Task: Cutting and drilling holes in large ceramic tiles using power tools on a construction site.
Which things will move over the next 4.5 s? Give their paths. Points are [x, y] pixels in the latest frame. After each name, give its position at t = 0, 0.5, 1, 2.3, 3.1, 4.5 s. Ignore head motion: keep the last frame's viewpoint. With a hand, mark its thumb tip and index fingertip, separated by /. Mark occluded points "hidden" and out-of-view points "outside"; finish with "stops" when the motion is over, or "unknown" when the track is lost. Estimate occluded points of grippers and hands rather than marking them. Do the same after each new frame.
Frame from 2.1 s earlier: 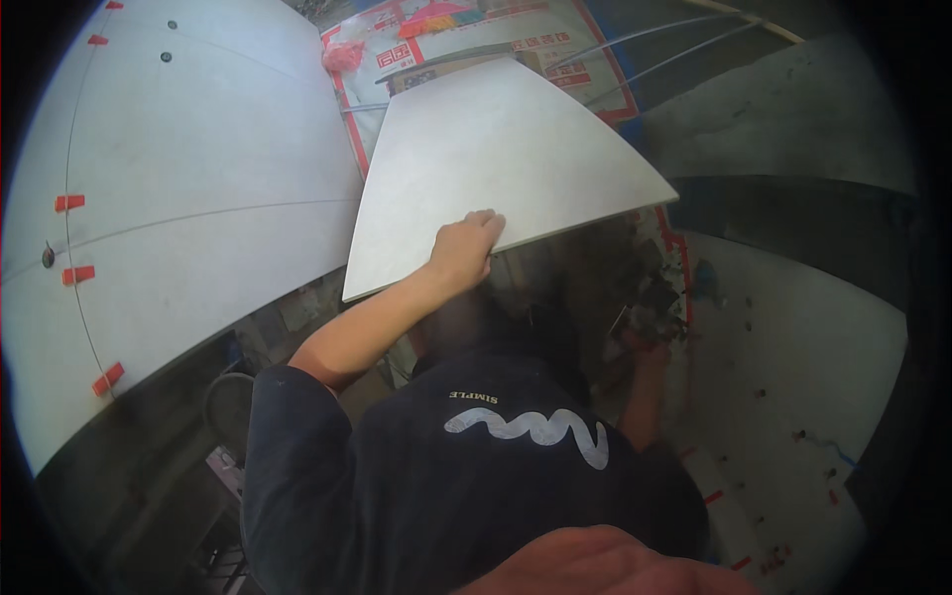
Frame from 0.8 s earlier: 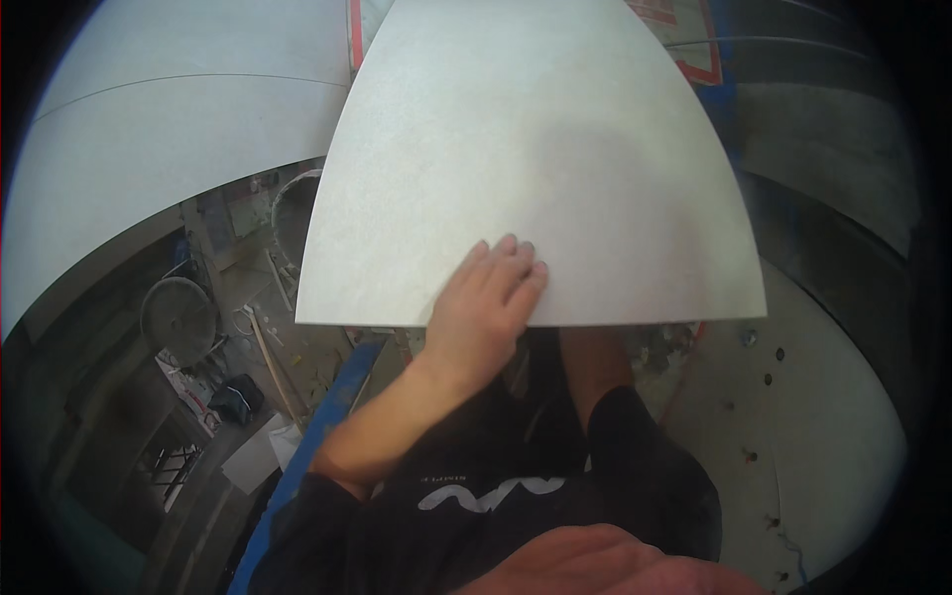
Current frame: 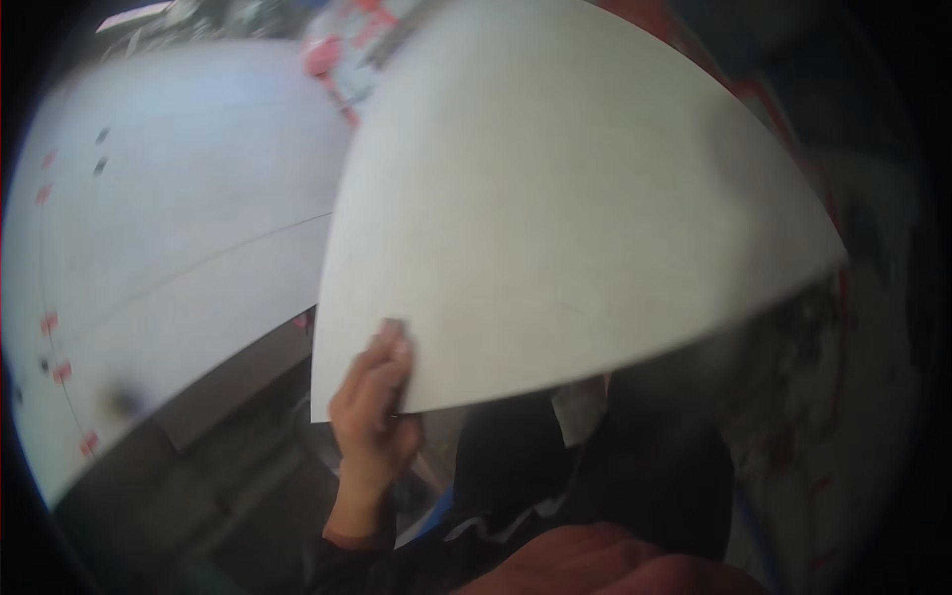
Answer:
large white ceramic tile: [535, 186] [534, 143] [497, 149] [398, 117] [574, 151] [481, 152]
small bottle with teal cap: hidden hidden hidden hidden [763, 188] [716, 154]
left hand: [400, 393]/[409, 349] [435, 364]/[424, 322] [437, 356]/[415, 331] [411, 351]/[375, 327] [465, 320]/[481, 277] [575, 267]/[571, 255]
right hand: [602, 257]/[605, 265] [676, 461]/[692, 458] [678, 551]/[661, 556] [685, 326]/[693, 324] [761, 172]/[755, 156] [696, 148]/[689, 132]

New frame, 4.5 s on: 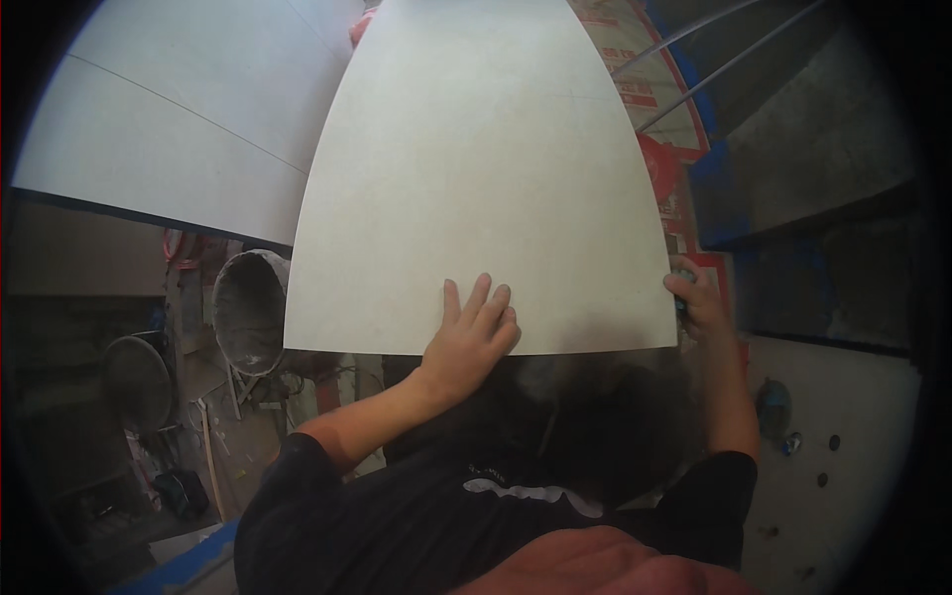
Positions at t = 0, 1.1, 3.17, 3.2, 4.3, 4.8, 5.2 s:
large white ceramic tile: [479, 164] [477, 222] [470, 255] [471, 254] [466, 264] stops
small bottle with teal cap: [681, 290] [595, 143] [592, 130] [586, 140] [569, 143] [568, 143] [565, 156]
left hand: [501, 333]/[505, 317] [481, 411]/[488, 398] [488, 413]/[496, 399] [488, 412]/[498, 396] stops
right hand: [668, 277]/[663, 263] [598, 145]/[611, 122] [602, 139]/[614, 116] [603, 138]/[615, 116] [584, 156]/[586, 134] stops

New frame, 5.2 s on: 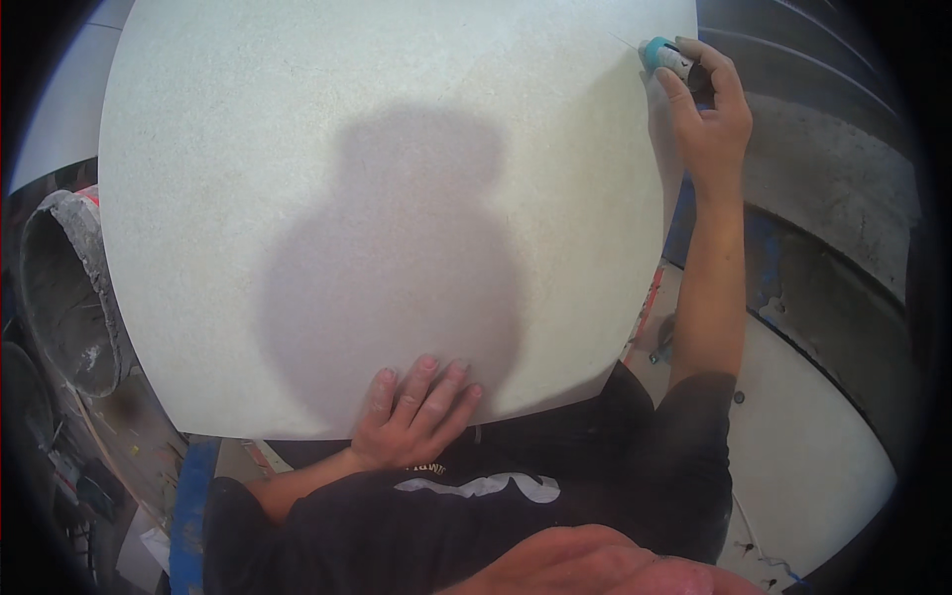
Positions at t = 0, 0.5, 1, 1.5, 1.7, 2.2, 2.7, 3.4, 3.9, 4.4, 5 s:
large white ceramic tile: [387, 156] [392, 153] [392, 155] [430, 109] [448, 92] [443, 100] [435, 94] [391, 142] [408, 187] [473, 137] [441, 185]
small bottle with teal cap: [669, 59] [681, 54] [695, 56] [629, 184] [617, 203] [615, 198] stops
left hand: [451, 409]/[467, 384] [452, 408]/[467, 383] [454, 408]/[467, 382] [441, 406]/[467, 379] [429, 407]/[457, 382] [432, 418]/[456, 392] [408, 412]/[438, 382] [285, 392]/[327, 362] [313, 444]/[343, 419] [385, 504]/[385, 461] [439, 551]/[433, 523]
right hand: [675, 71]/[695, 47] [678, 68]/[698, 46] [676, 72]/[692, 46] [650, 178]/[656, 182] [622, 200]/[623, 197] [686, 151]/[660, 146] [631, 213]/[611, 207] [622, 216]/[613, 230] [623, 287]/[607, 281] [516, 437]/[516, 438] [377, 430]/[380, 420]

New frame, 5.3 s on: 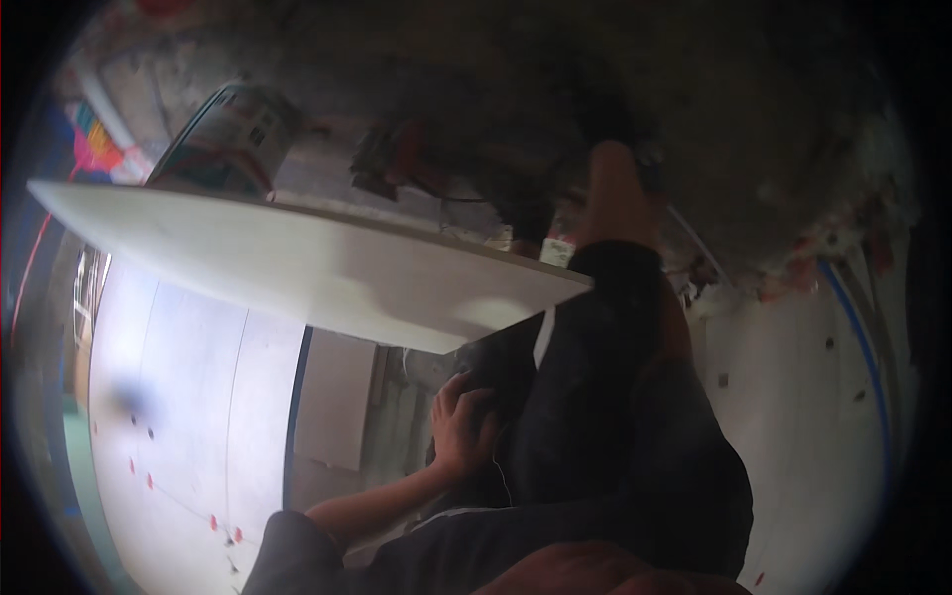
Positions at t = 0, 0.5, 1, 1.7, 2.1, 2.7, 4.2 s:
angle grinder with blue drill bit: hidden hidden hidden [166, 390] [141, 292] [141, 264] [146, 254]
left hand: [492, 417]/[485, 393] [522, 410]/[510, 386] outside [347, 444]/[300, 382] [183, 380]/[201, 269] [118, 334]/[180, 244] [130, 302]/[168, 238]
right hand: [581, 172]/[594, 155] [749, 272]/[781, 239] unknown

